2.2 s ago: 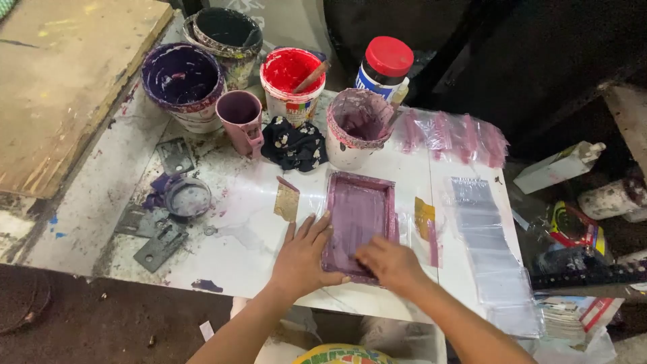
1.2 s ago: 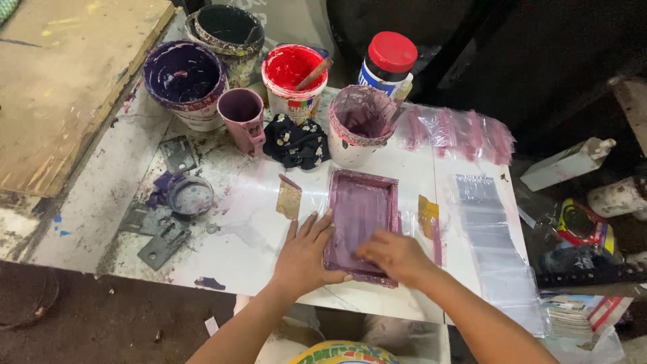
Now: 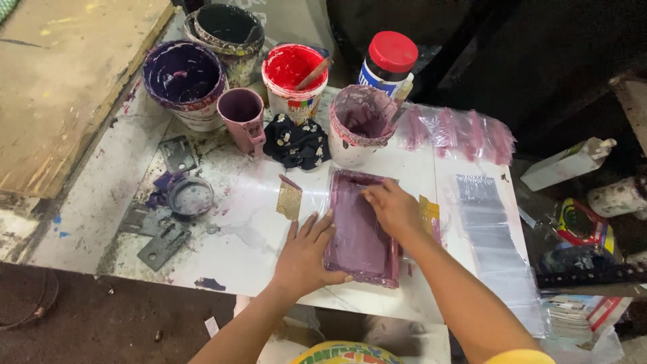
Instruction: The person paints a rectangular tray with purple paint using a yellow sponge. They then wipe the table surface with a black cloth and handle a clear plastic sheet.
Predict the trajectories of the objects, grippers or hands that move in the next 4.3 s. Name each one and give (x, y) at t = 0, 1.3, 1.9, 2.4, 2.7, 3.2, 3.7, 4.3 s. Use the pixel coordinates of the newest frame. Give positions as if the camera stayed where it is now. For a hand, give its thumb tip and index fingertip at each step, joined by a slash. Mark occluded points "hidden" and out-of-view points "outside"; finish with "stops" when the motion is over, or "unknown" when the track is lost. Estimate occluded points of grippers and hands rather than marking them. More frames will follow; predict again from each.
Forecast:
right hand: (366, 196)/(368, 193) (376, 205)/(377, 201) (377, 208)/(375, 201) (367, 239)/(364, 234) (364, 256)/(361, 258) (366, 206)/(361, 198) (373, 232)/(367, 227) (374, 251)/(367, 244)

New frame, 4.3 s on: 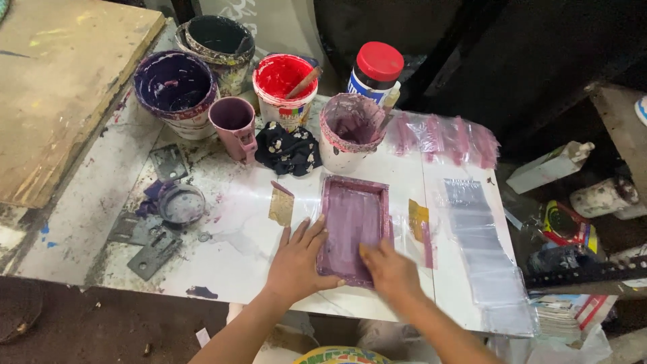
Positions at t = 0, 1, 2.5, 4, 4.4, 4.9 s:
yellow sponge: hidden (353, 263) (358, 195) (369, 225) (363, 229) (355, 233)
right hand: (366, 255)/(359, 249) (356, 270)/(353, 262) (360, 201)/(359, 199) (372, 231)/(373, 228) (361, 212)/(359, 208) (361, 226)/(360, 223)

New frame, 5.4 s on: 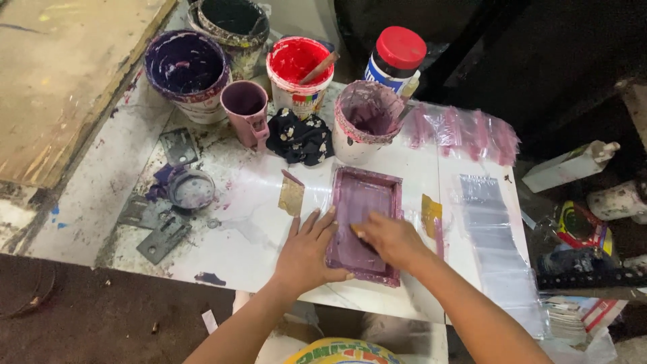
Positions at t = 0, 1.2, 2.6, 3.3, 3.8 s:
yellow sponge: (358, 232) (362, 252) (362, 234) (362, 267) (362, 267)
left hand: (351, 275)/(336, 226) (350, 276)/(335, 226) (352, 275)/(335, 225) (349, 260)/(336, 224) (340, 255)/(325, 218)
right hand: (363, 236)/(360, 234) (367, 251)/(363, 250) (365, 236)/(362, 230) (381, 280)/(385, 259) (446, 271)/(453, 255)

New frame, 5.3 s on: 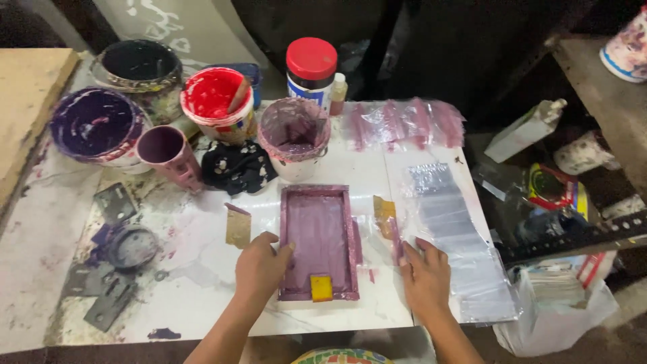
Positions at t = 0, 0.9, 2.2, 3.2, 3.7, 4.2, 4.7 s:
purple rectangular tray (screen frame): (317, 243) (318, 241) (267, 250) (273, 255) (278, 256) (279, 253) (254, 253)
clear plastic sheet with purple stripes: (363, 242) (363, 242) (359, 241) (378, 246) (376, 244) (362, 244) (362, 244)
left hand: (290, 245)/(278, 243) (284, 244)/(280, 247) (227, 260)/(219, 273) (236, 265)/(235, 267) (239, 264)/(234, 277) (239, 262)/(239, 270) (210, 263)/(211, 271)
right hand: (404, 260)/(405, 245) (404, 259)/(406, 246) (406, 260)/(408, 244) (428, 258)/(435, 241) (438, 259)/(439, 243) (394, 275)/(393, 260) (304, 290)/(301, 257)

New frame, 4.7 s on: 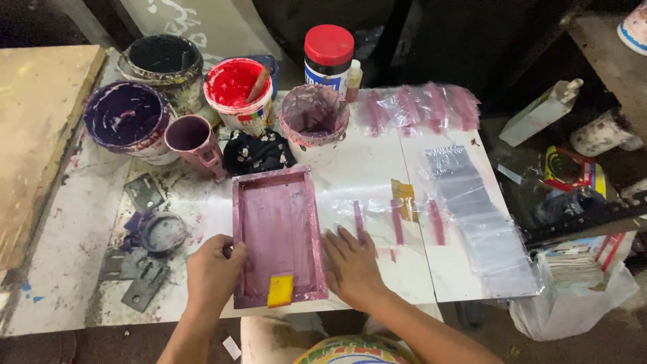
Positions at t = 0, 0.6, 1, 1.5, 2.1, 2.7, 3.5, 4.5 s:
purple rectangular tray (screen frame): (278, 236) (283, 236) (300, 240) (307, 239) stops
left hand: (239, 245)/(239, 253) (245, 242)/(243, 252) (263, 245)/(263, 251) (271, 246)/(271, 253) (274, 241)/(272, 247) stops
right hand: (327, 271)/(323, 240) (365, 276)/(365, 278) (378, 279)/(377, 282) (374, 291)/(365, 279) (356, 299)/(353, 280) (351, 299)/(352, 280) stops

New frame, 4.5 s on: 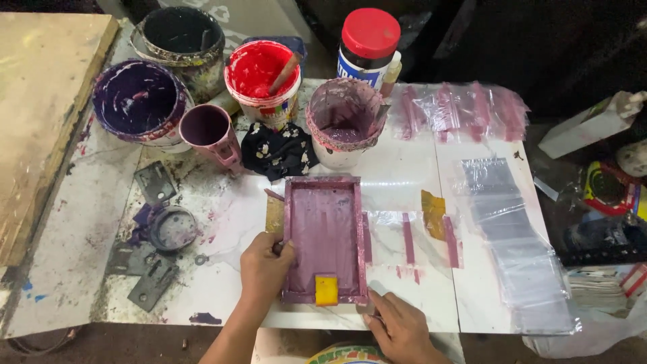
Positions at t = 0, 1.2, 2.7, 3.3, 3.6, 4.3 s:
left hand: (287, 246)/(287, 247) (291, 243)/(285, 246) (291, 245)/(286, 246) (291, 243)/(285, 242) (289, 241)/(285, 238) (277, 258)/(272, 244)

